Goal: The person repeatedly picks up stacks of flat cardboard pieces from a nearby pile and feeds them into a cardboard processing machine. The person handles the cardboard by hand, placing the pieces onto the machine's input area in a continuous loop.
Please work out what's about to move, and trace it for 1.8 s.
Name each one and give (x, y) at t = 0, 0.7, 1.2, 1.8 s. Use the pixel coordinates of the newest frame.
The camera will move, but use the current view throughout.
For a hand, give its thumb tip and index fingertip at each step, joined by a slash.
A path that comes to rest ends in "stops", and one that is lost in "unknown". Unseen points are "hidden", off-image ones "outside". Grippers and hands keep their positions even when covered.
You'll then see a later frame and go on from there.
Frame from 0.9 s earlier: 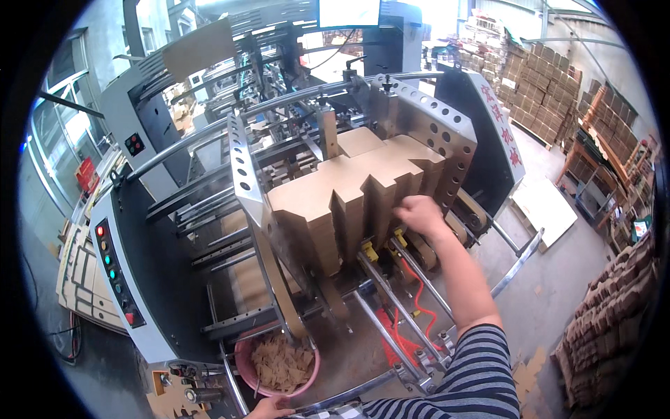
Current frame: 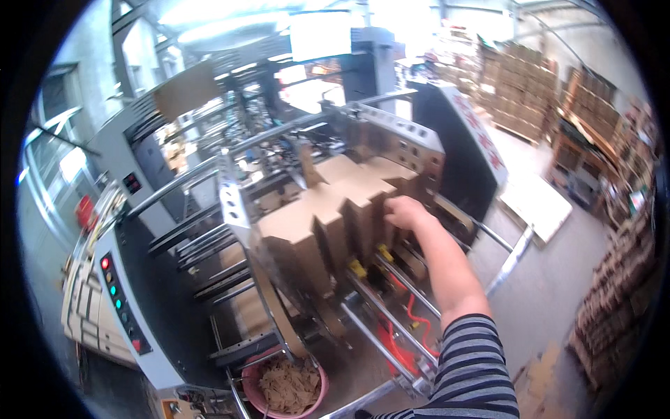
left hand: (308, 418)/(307, 411) outside outside unknown
right hand: (394, 216)/(396, 209) outside unknown

